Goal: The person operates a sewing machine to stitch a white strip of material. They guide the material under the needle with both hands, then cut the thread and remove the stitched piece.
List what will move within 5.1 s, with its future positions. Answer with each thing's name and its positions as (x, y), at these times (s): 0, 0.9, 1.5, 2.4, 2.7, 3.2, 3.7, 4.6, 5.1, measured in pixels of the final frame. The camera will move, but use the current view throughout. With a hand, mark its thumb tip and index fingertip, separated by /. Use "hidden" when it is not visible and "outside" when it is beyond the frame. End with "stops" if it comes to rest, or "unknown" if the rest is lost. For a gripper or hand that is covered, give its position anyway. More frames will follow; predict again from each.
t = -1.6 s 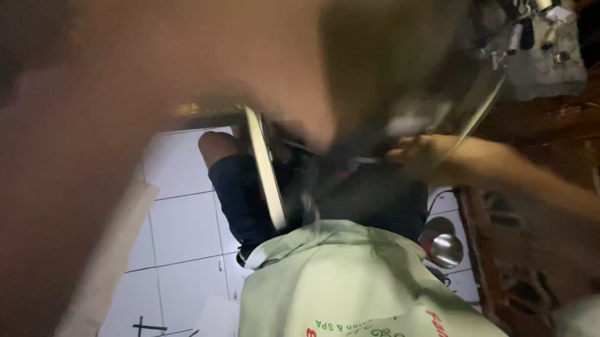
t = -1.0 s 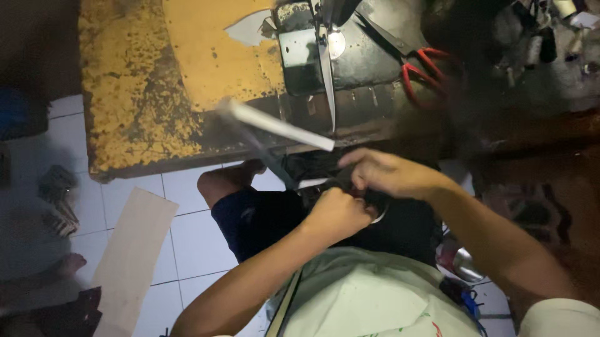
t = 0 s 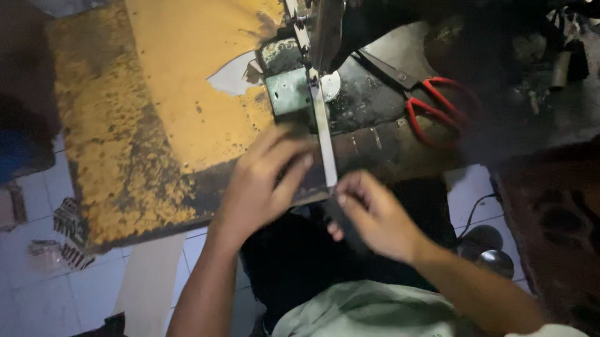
long white strip of material: (326, 150) (319, 129) (318, 127) (318, 132) (317, 134) (318, 132) (316, 124) (314, 120) (313, 117)
left hand: (311, 169)/(313, 152) (319, 146)/(312, 121) (319, 147)/(310, 123) (316, 146)/(310, 124) (315, 143)/(311, 123) (310, 143)/(310, 123) (296, 153)/(310, 127) (316, 145)/(312, 134) (314, 141)/(318, 125)
right hand: (343, 202)/(341, 192) (342, 124)/(323, 104) (340, 125)/(321, 108) (342, 128)/(324, 108) (341, 133)/(324, 108) (342, 131)/(329, 110) (341, 129)/(325, 107) (370, 143)/(337, 118) (360, 134)/(331, 114)

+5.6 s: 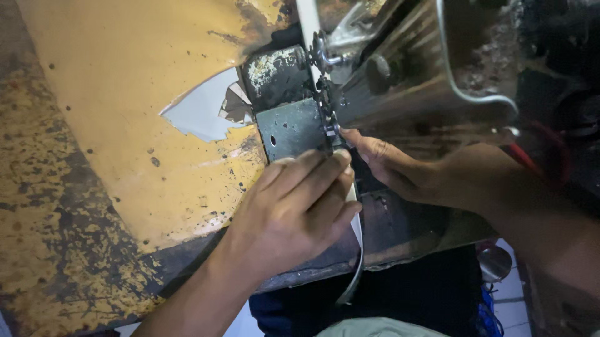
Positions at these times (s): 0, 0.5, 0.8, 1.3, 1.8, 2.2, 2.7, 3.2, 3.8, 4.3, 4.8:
long white strip of material: (338, 148) (344, 177) (341, 173) (345, 182) (348, 182) (346, 181) (344, 179) (345, 179) (343, 172) (344, 179) (347, 186)
left hand: (351, 207)/(344, 179) (346, 196)/(334, 158) (342, 190)/(330, 150) (355, 203)/(333, 159) (361, 218)/(338, 186) (354, 215)/(335, 184) (344, 210)/(335, 180) (341, 206)/(335, 183) (343, 206)/(336, 187) (342, 203)/(336, 176) (345, 208)/(339, 175)
right hand: (380, 170)/(365, 133) (380, 164)/(364, 126) (373, 171)/(349, 143) (378, 173)/(355, 144) (373, 178)/(350, 144) (373, 181)/(350, 148) (372, 179)/(351, 147) (371, 176)/(350, 145) stops

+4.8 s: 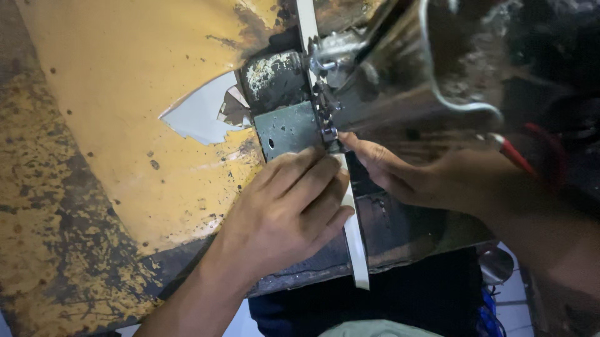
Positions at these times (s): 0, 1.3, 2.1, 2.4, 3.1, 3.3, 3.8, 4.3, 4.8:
long white strip of material: (348, 187) (345, 185) (344, 185) (345, 185) (347, 182) (347, 178) (339, 161) (333, 151) (335, 150)
left hand: (346, 209)/(339, 176) (349, 222)/(333, 194) (348, 219)/(335, 190) (346, 219)/(336, 190) (327, 225)/(340, 187) (326, 228)/(340, 186) (336, 215)/(344, 194) (353, 216)/(348, 200) (354, 202)/(351, 172)
right hand: (373, 174)/(350, 143) (373, 175)/(353, 140) (367, 170)/(345, 143) (367, 168)/(349, 142) (364, 169)/(343, 138) (366, 166)/(347, 140) (370, 163)/(353, 134) (379, 153)/(365, 123) (379, 160)/(367, 128)

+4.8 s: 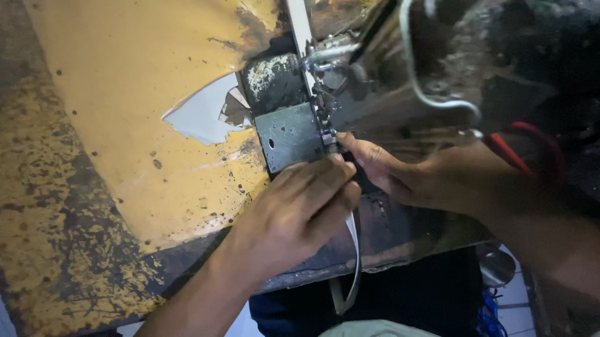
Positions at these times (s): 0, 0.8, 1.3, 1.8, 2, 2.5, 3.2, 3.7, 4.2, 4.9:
long white strip of material: (334, 153) (346, 178) (341, 168) (344, 179) (346, 180) (346, 179) (344, 167) (340, 163) (335, 154) (345, 172)
left hand: (352, 203)/(348, 174) (343, 194)/(337, 161) (354, 223)/(343, 190) (352, 226)/(336, 195) (351, 226)/(337, 195) (341, 221)/(338, 194) (332, 224)/(344, 190) (342, 220)/(346, 216) (351, 216)/(353, 200) (349, 205)/(346, 172)
right hand: (378, 163)/(366, 131) (374, 168)/(358, 139) (371, 168)/(354, 144) (367, 172)/(348, 145) (367, 171)/(346, 148) (372, 180)/(349, 153) (365, 170)/(346, 145) (374, 175)/(348, 148) (374, 178)/(353, 153) (373, 175)/(354, 149)

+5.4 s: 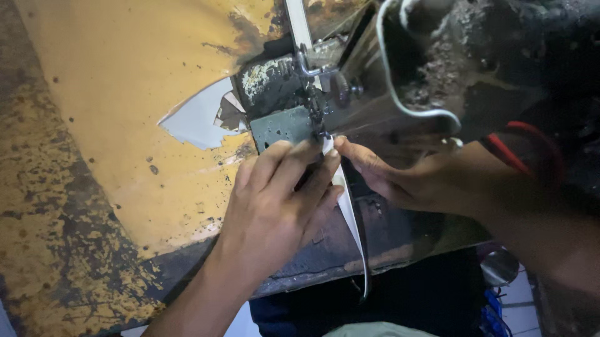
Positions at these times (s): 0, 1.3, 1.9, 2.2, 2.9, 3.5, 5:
long white strip of material: (339, 178) (335, 182) (334, 183) (336, 180) (330, 161) (323, 152) (335, 186)
left hand: (336, 194)/(331, 156) (337, 206)/(327, 170) (334, 205)/(327, 172) (333, 203)/(328, 173) (313, 216)/(327, 177) (341, 209)/(330, 188) (340, 211)/(323, 163)
right hand: (362, 171)/(344, 150) (359, 168)/(336, 149) (365, 160)/(342, 143) (363, 163)/(339, 146) (366, 156)/(341, 138) (382, 156)/(354, 133) (367, 168)/(349, 143)

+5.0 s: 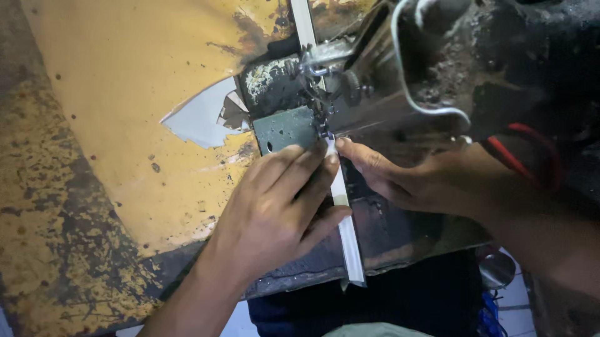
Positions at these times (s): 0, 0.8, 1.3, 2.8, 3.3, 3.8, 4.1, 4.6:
long white strip of material: (338, 185) (338, 185) (337, 186) (333, 156) (329, 150) (340, 170) (341, 177) (340, 175)
left hand: (344, 210)/(328, 162) (341, 211)/(325, 158) (337, 210)/(324, 159) (325, 211)/(336, 186) (340, 208)/(342, 185) (345, 202)/(336, 174) (339, 194)/(333, 157) (334, 191)/(329, 153)
right hand: (371, 167)/(353, 143) (368, 167)/(349, 147) (368, 165)/(346, 145) (372, 165)/(354, 132) (375, 163)/(353, 131) (366, 166)/(349, 139) (380, 154)/(367, 127) (368, 170)/(348, 145)

